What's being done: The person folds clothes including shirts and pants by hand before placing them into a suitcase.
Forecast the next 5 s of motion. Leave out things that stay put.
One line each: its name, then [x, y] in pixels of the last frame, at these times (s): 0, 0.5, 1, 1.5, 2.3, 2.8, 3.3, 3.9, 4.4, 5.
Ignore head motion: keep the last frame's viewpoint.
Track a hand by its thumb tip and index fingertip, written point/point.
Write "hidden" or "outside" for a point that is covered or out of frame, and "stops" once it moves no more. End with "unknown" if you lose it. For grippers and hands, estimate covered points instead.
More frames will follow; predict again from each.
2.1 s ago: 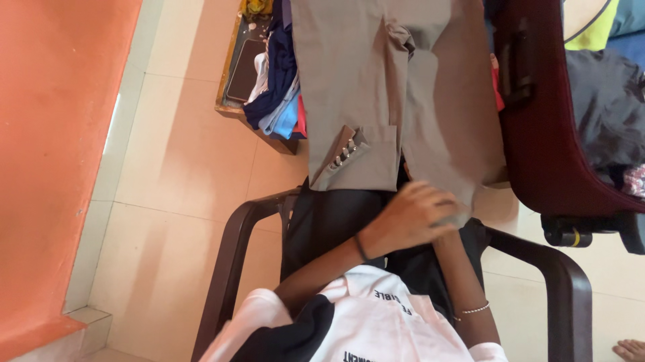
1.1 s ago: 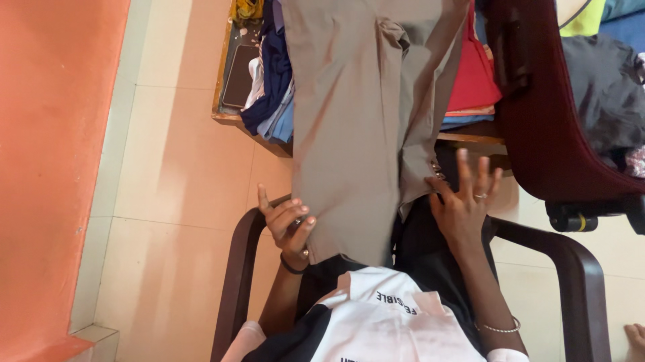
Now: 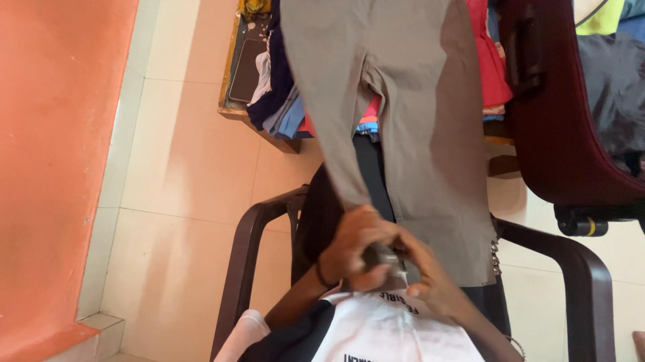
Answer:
gray-brown cropped pants: [398, 116] [400, 106] [417, 127] [430, 132] [432, 138] [433, 189] [445, 246] [409, 49] [392, 60] [392, 54]
left hand: [381, 261]/[381, 237] [340, 74]/[326, 62] outside [450, 76]/[451, 60] [385, 164]/[374, 147] [368, 191]/[397, 183] [382, 104]/[398, 95] [352, 24]/[356, 18] [354, 153]/[349, 138] [371, 149]/[374, 131]
right hand: [397, 280]/[387, 227] [391, 253]/[387, 239] [434, 280]/[429, 266] [466, 250]/[477, 260] [465, 248]/[478, 242] [495, 326]/[496, 281] [507, 300]/[511, 273] [461, 155]/[465, 149] [446, 168]/[455, 152] [445, 147]/[434, 137]

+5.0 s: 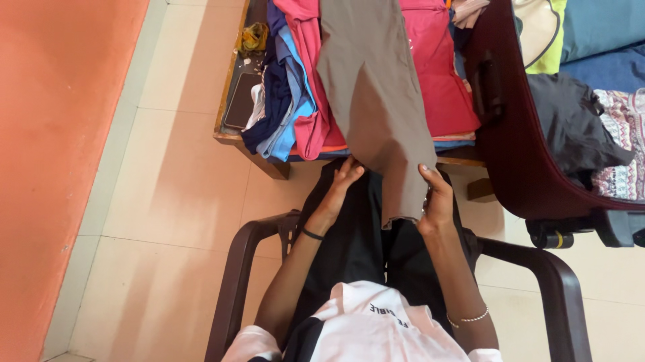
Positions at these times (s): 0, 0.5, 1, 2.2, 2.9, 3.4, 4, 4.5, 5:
gray-brown cropped pants: [375, 85] [374, 93] [366, 98] [362, 118] [364, 121] stops
left hand: [358, 168]/[362, 152] [365, 172]/[369, 163] [351, 195]/[346, 182] [368, 138]/[355, 111] [364, 130]/[356, 106] stops
right hand: [424, 166]/[415, 157] [420, 187]/[419, 169] [409, 202]/[406, 183] [388, 225]/[386, 224] stops

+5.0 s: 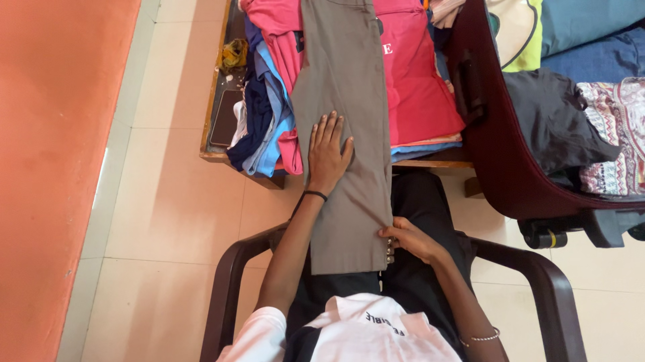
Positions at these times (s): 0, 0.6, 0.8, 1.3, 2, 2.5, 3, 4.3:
gray-brown cropped pants: [351, 131] [348, 129] [353, 128] [352, 124] [362, 127] [362, 125] [362, 136] [363, 138]
left hand: [350, 139]/[340, 117] [375, 101]/[357, 74] [385, 77]/[360, 50] [378, 52]/[366, 34] [403, 40]/[402, 29] [412, 147]/[404, 112] [378, 212]/[380, 194] [382, 207]/[379, 175]
right hand: [381, 231]/[378, 227] [380, 233]/[377, 230] [379, 234]/[374, 234] [378, 237]/[380, 241] [386, 243]/[387, 225] [384, 234]/[386, 225] [378, 234]/[379, 237] [382, 254]/[392, 253]

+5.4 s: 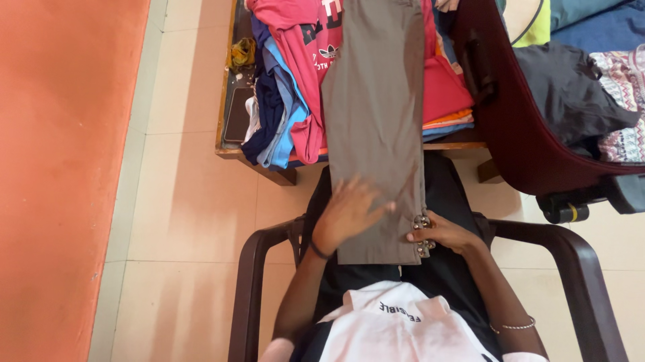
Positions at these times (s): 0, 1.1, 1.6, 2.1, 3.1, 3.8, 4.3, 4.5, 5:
left hand: [389, 207]/[383, 184] [384, 208]/[386, 183] [393, 195]/[390, 164] [388, 172]/[384, 142] [387, 180]/[380, 175] [385, 183]/[382, 155] [390, 195]/[388, 183] [388, 149]/[386, 123] [382, 194]/[385, 169]
right hand: [410, 237]/[411, 223] [407, 240]/[409, 229] [406, 241]/[404, 226] [407, 240]/[410, 229] [406, 241]/[406, 226] [406, 240]/[407, 226] [406, 242]/[408, 229] [405, 240]/[406, 227] [405, 243]/[405, 235]

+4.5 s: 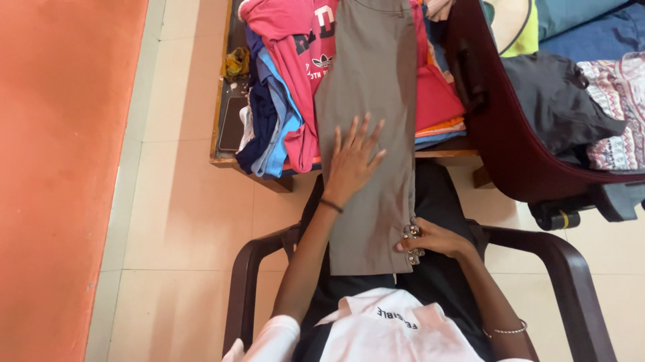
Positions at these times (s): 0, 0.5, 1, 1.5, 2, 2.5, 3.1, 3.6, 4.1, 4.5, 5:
gray-brown cropped pants: [367, 133] [370, 135] [370, 139] [369, 135] [379, 136] [377, 126] [379, 143] [379, 150] [379, 167] [380, 157] [383, 150]
left hand: [382, 157]/[380, 131] [377, 201]/[380, 176] [312, 226]/[314, 218] [325, 209]/[340, 187] [343, 201]/[343, 193] [358, 188]/[339, 181] [354, 212]/[346, 214] [349, 226]/[337, 205] [357, 225]/[350, 202] [382, 198]/[374, 168] [383, 204]/[373, 173]
right hand: [400, 247]/[401, 234] [400, 250]/[399, 242] [406, 259]/[419, 255] [412, 227]/[407, 220] [419, 204]/[423, 198] [404, 187]/[419, 168] [413, 208]/[423, 189] [417, 221]/[425, 204] [416, 225]/[420, 218] [388, 195]/[388, 171] [389, 201]/[396, 174]

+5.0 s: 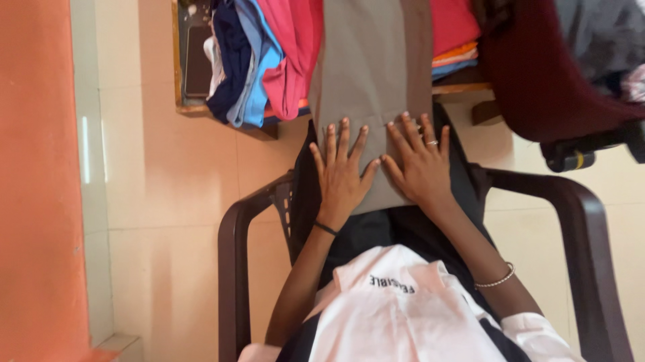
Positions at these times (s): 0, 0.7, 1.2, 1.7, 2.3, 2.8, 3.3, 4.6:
gray-brown cropped pants: [373, 96] [365, 94] [371, 83] [375, 83] [380, 96] [381, 96] [382, 114] [395, 157]
left hand: [376, 160]/[363, 125] [332, 168]/[358, 143] [327, 166]/[365, 139] [334, 130]/[338, 130] [341, 141]/[325, 135] [346, 176]/[324, 129] [307, 190]/[312, 142] [370, 236]/[374, 208]
right hand: [382, 157]/[389, 124] [435, 165]/[395, 137] [421, 157]/[389, 151] [421, 119]/[417, 119] [416, 130]/[440, 112] [414, 177]/[435, 104] [434, 204]/[422, 127] [423, 240]/[388, 204]

